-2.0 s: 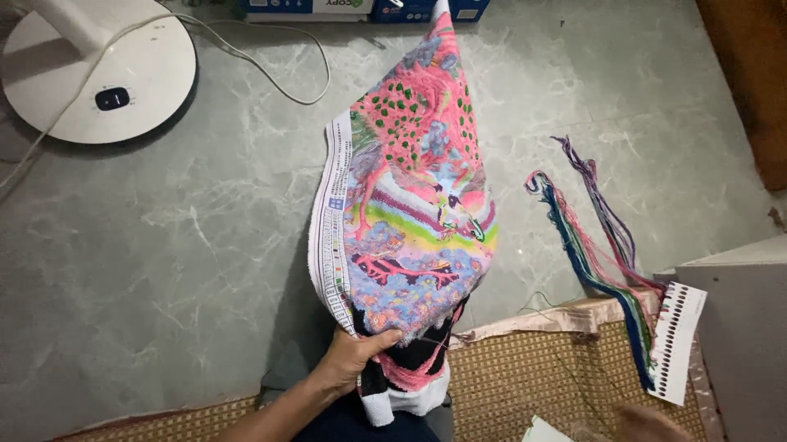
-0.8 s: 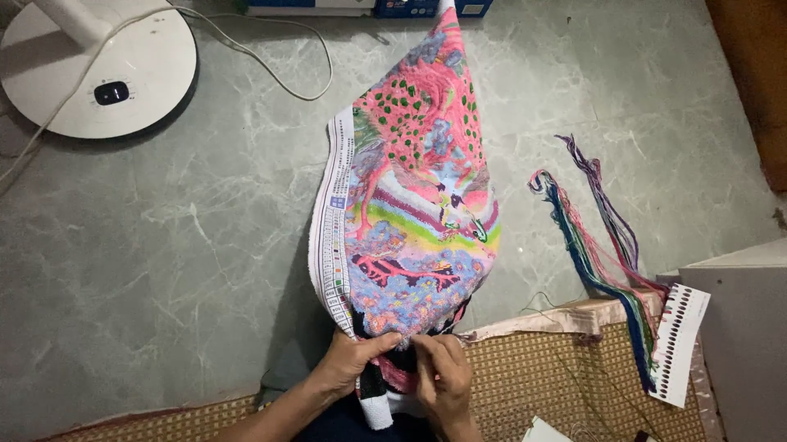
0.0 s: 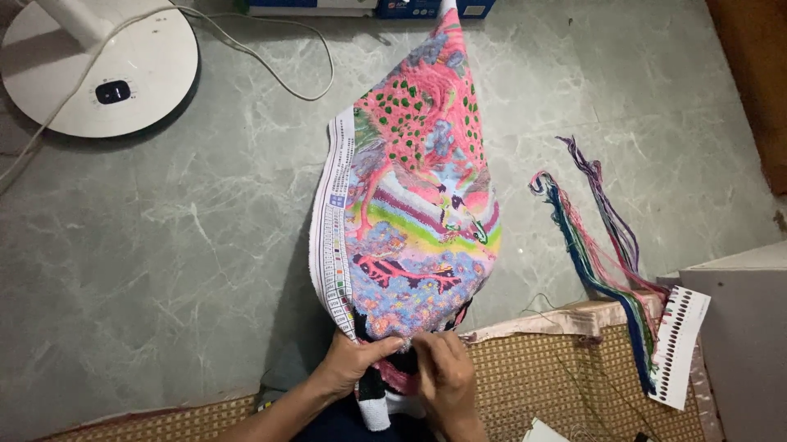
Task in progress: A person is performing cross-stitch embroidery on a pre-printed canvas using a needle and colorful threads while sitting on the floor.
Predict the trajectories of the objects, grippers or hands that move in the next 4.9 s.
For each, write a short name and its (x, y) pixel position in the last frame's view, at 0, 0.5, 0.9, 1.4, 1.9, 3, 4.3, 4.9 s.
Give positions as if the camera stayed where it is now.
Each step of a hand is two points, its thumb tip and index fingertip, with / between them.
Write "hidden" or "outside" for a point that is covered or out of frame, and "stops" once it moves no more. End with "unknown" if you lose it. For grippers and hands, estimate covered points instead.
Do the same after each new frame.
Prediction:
needle with pale thread: (411, 340) (413, 340) (413, 336) (412, 338) (413, 338) (414, 341) (646, 347) (418, 319)
right hand: (418, 350)/(415, 337) (420, 349)/(415, 336) (424, 348)/(416, 333) (423, 347)/(416, 338) (422, 345)/(415, 340) (422, 348)/(419, 339) (751, 322)/(783, 315) (426, 319)/(433, 298)

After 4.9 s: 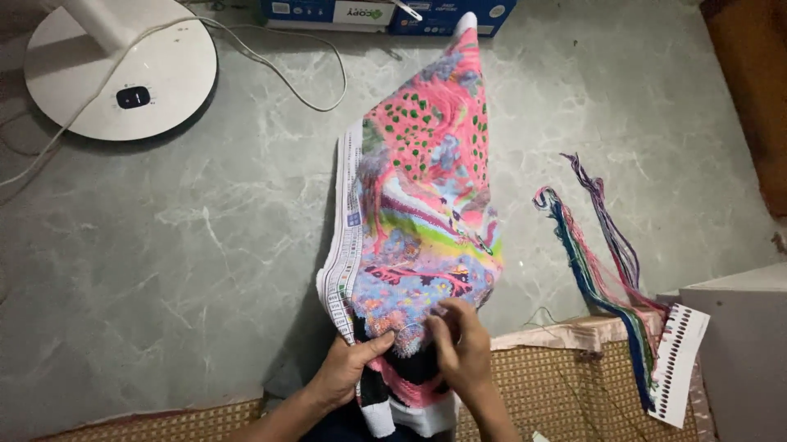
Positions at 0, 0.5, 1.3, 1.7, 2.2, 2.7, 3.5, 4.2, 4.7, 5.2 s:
needle with pale thread: (424, 323) (433, 329) (426, 331) (410, 340) (416, 335) (427, 327) (407, 344) (411, 332) (411, 333) (405, 347)
left hand: (389, 341)/(395, 316) (391, 345)/(396, 313) (391, 351)/(393, 322) (389, 351)/(392, 317) (395, 358)/(398, 326) (396, 352)/(396, 320) (397, 351)/(398, 327) (393, 352)/(392, 322) stops
right hand: (433, 323)/(440, 303) (434, 348)/(434, 322) (429, 335)/(426, 335) (415, 345)/(413, 341) (420, 336)/(418, 338) (430, 331)/(428, 330) (419, 363)/(413, 342) (418, 348)/(415, 332) (418, 345)/(411, 334) (414, 364)/(409, 344)

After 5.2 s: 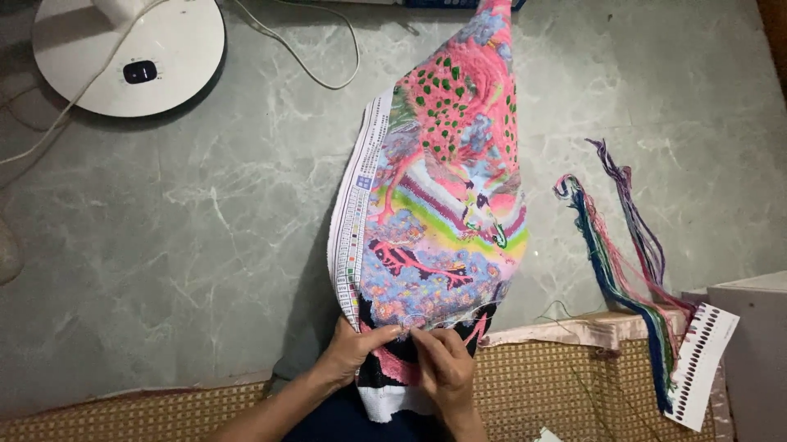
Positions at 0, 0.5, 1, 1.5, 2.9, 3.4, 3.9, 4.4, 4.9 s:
needle with pale thread: (409, 330) (410, 329) (411, 328) (412, 328) (415, 381) (414, 365) (413, 347) (411, 326) (410, 326)
right hand: (418, 349)/(413, 328) (418, 344)/(412, 327) (421, 345)/(413, 327) (420, 339)/(411, 329) (420, 415)/(426, 418) unknown

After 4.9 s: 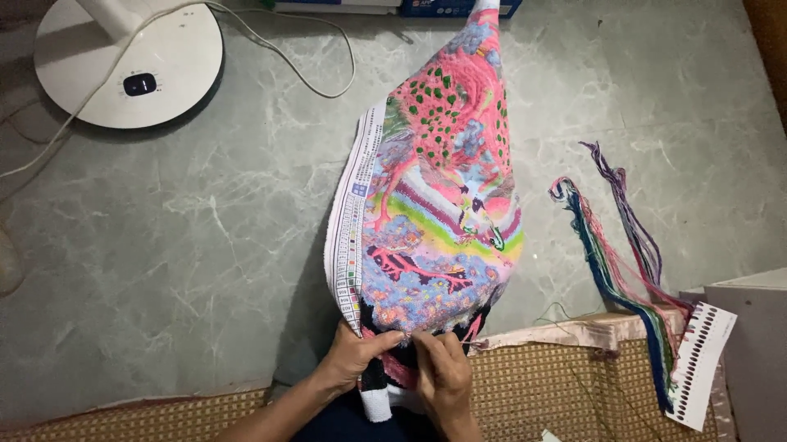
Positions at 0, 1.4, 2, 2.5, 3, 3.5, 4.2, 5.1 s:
needle with pale thread: (409, 334) (412, 338) (413, 338) (412, 335) (413, 334) (414, 334) (415, 336) (421, 357)
right hand: (418, 350)/(415, 331) (424, 354)/(416, 334) (423, 352)/(417, 336) (421, 348)/(416, 333) (421, 345)/(414, 334) (420, 342)/(415, 334) (420, 340)/(420, 339) (438, 384)/(430, 389)

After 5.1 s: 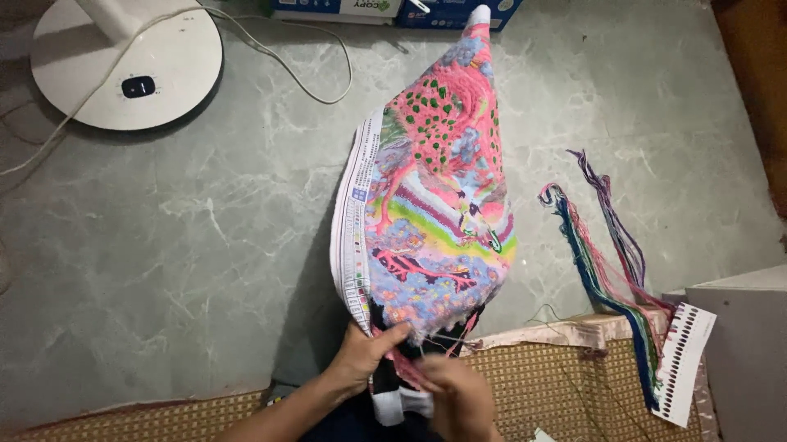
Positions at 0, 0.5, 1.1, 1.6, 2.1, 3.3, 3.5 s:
needle with pale thread: (421, 356) (415, 340) (409, 322) (413, 331) stops

